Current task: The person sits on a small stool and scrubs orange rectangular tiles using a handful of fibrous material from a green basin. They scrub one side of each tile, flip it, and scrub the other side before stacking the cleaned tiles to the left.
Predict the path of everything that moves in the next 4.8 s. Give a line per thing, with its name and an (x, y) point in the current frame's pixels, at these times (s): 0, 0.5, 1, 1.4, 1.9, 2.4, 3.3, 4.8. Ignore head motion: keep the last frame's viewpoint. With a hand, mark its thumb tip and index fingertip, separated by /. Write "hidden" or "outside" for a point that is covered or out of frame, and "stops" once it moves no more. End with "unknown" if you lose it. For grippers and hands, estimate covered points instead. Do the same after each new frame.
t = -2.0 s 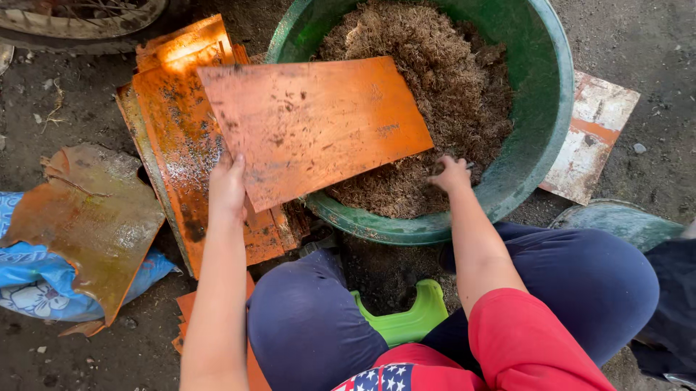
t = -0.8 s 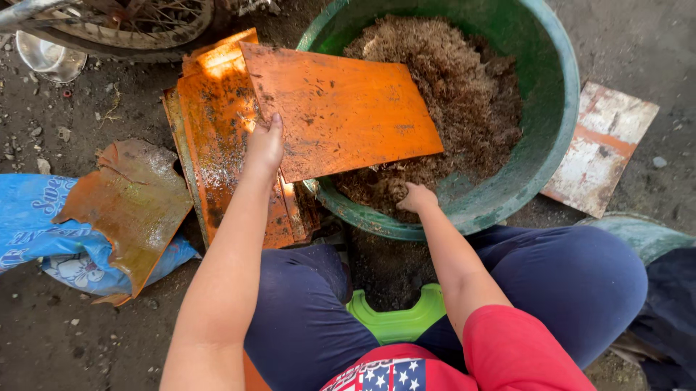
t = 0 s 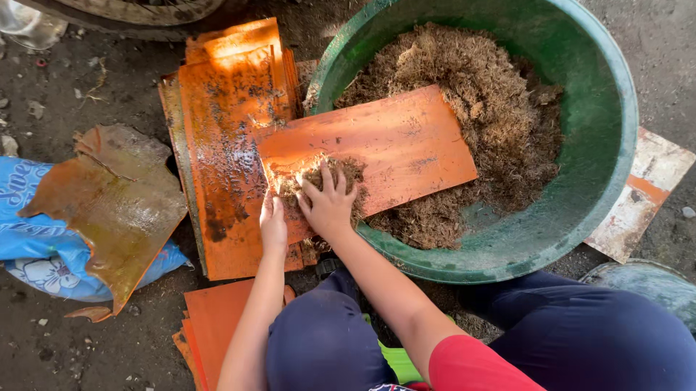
orange rectangular tile: (368, 154) (360, 165) (355, 173) (359, 174) (358, 169) (369, 155) stops
handful of brown fibers: (326, 182) (367, 158) (443, 118) (349, 110) (474, 150) (337, 208) (291, 177) (281, 121)
left hand: (276, 192)/(270, 185) (280, 205)/(271, 194) (275, 213)/(272, 207) (274, 212)/(267, 206) (279, 202)/(272, 197) (299, 222)/(298, 214) (310, 228)/(306, 220) (304, 230)/(296, 219)
right hand: (303, 196)/(308, 180) (370, 162)/(387, 154) (426, 113)/(426, 104) (350, 111)/(355, 104) (458, 145)/(467, 142) (338, 213)/(333, 200) (288, 194)/(283, 184) (274, 138)/(273, 117)

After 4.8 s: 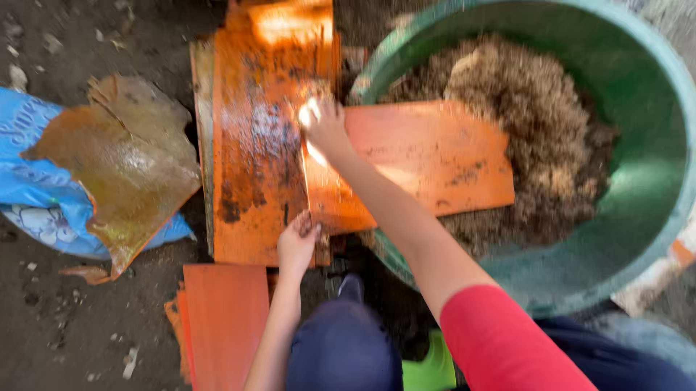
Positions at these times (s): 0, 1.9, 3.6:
orange rectangular tile: (405, 163) (397, 165) (350, 191)
handful of brown fibers: (316, 106) (349, 203) (418, 125)
left hand: (319, 225)/(312, 211) (303, 222)/(303, 213) (250, 207)/(246, 215)
right hand: (305, 124)/(309, 101) (352, 208)/(354, 195) (397, 151)/(406, 120)

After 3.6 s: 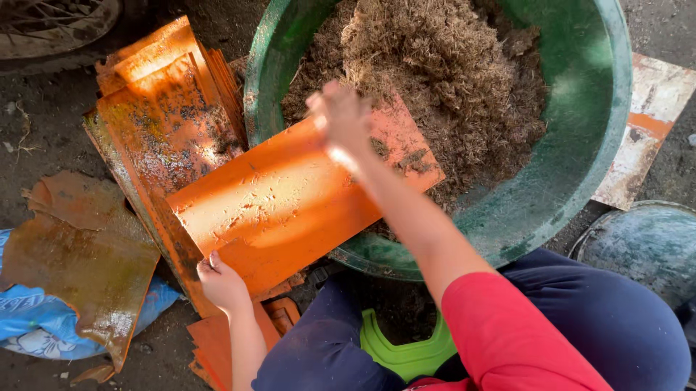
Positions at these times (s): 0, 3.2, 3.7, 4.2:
orange rectangular tile: (307, 193) hidden hidden outside
right hand: (331, 138)/(326, 104) (481, 69)/(489, 30) (467, 55)/(474, 19) unknown

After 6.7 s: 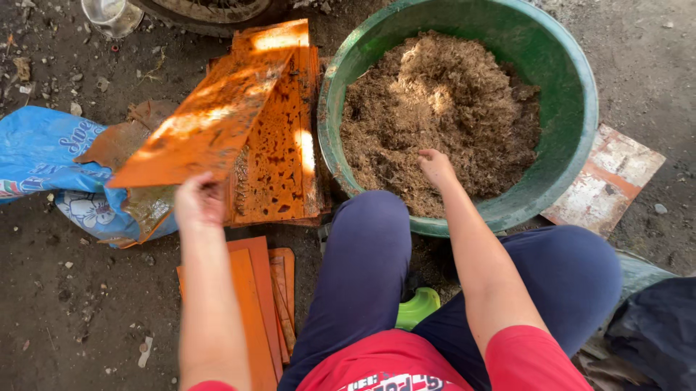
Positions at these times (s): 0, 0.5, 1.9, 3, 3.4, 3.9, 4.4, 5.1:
orange rectangular tile: (212, 109) (169, 69) (349, 131) (350, 129) (359, 129) (354, 129) (330, 134) (340, 125)
handful of brown fibers: hidden hidden (402, 196) (318, 147) (381, 147) (449, 137) (357, 158) (339, 147)
left hand: (203, 172)/(194, 161) (69, 109)/(75, 93) (259, 162)/(257, 169) (270, 149)/(265, 151) (280, 163)/(275, 165) (280, 166)/(273, 169) (249, 160)/(235, 153) (253, 156)/(240, 145)
right hand: (418, 158)/(419, 152) (415, 155)/(418, 150) (392, 185)/(425, 177) (305, 164)/(317, 137) (361, 165)/(367, 148) (429, 139)/(443, 125) (340, 168)/(346, 154) (325, 158)/(332, 135)

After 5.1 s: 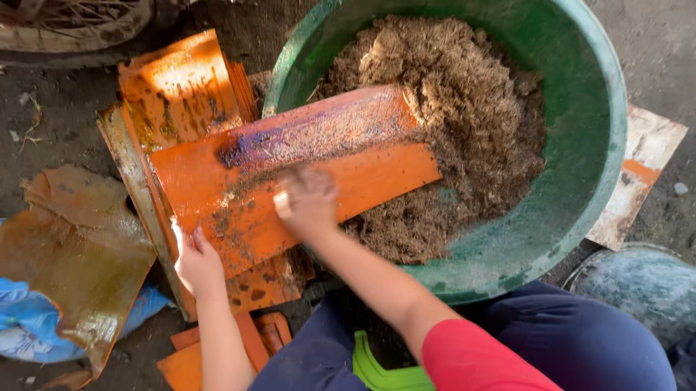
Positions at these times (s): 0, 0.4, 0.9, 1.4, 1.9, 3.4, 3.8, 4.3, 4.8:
orange rectangular tile: (296, 174) (304, 177) (305, 172) (312, 178) (263, 191) (283, 176) (287, 175) (303, 170) (313, 165)
handful of brown fibers: (302, 187) (359, 127) (267, 162) (399, 102) (350, 154) (403, 145) (373, 178) (490, 140) (463, 194)
left hand: (196, 230)/(174, 221) (204, 233)/(186, 227) (207, 232)/(184, 224) (215, 234)/(195, 225) (164, 245)/(149, 240) (187, 240)/(171, 237) (189, 241)/(173, 238) (212, 228)/(197, 223) (229, 227)/(224, 227)
right hand: (289, 206)/(290, 175) (346, 156)/(356, 115) (263, 175)/(266, 136) (387, 98)/(378, 69) (339, 162)/(339, 140) (391, 140)/(396, 128) (360, 177)/(370, 157) (474, 150)/(478, 133) (440, 208)/(460, 187)

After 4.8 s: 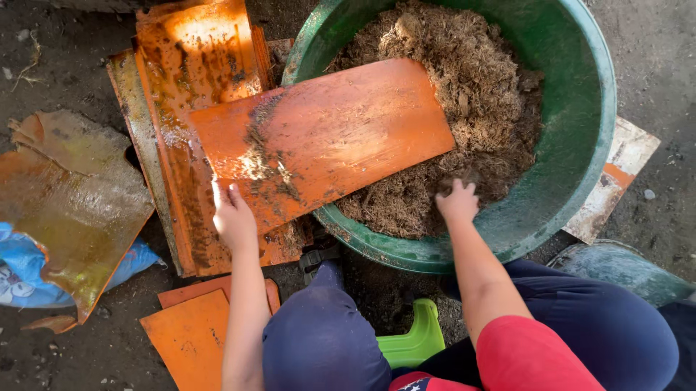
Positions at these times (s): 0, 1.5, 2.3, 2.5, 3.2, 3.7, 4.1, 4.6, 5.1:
orange rectangular tile: (321, 139) (348, 143) (343, 142) (339, 140) (335, 147) (333, 145) (328, 151) (329, 154) (331, 146)
handful of brown fibers: (457, 185) (340, 106) (281, 127) (257, 177) (376, 152) (298, 198) (402, 141) (374, 106) (232, 171)
left hand: (233, 189)/(227, 190) (264, 194)/(255, 183) (234, 198)/(244, 176) (219, 211)/(238, 181) (222, 210)/(233, 199) (209, 218)/(221, 195) (232, 207)/(229, 193) (236, 209)/(233, 205) (227, 213)/(235, 200)
right hand: (435, 196)/(455, 178) (304, 120)/(331, 87) (279, 141)/(266, 130) (249, 184)/(252, 173) (358, 153)/(365, 134) (284, 213)/(279, 195) (412, 136)/(413, 130) (367, 97)/(371, 81) (229, 186)/(222, 158)

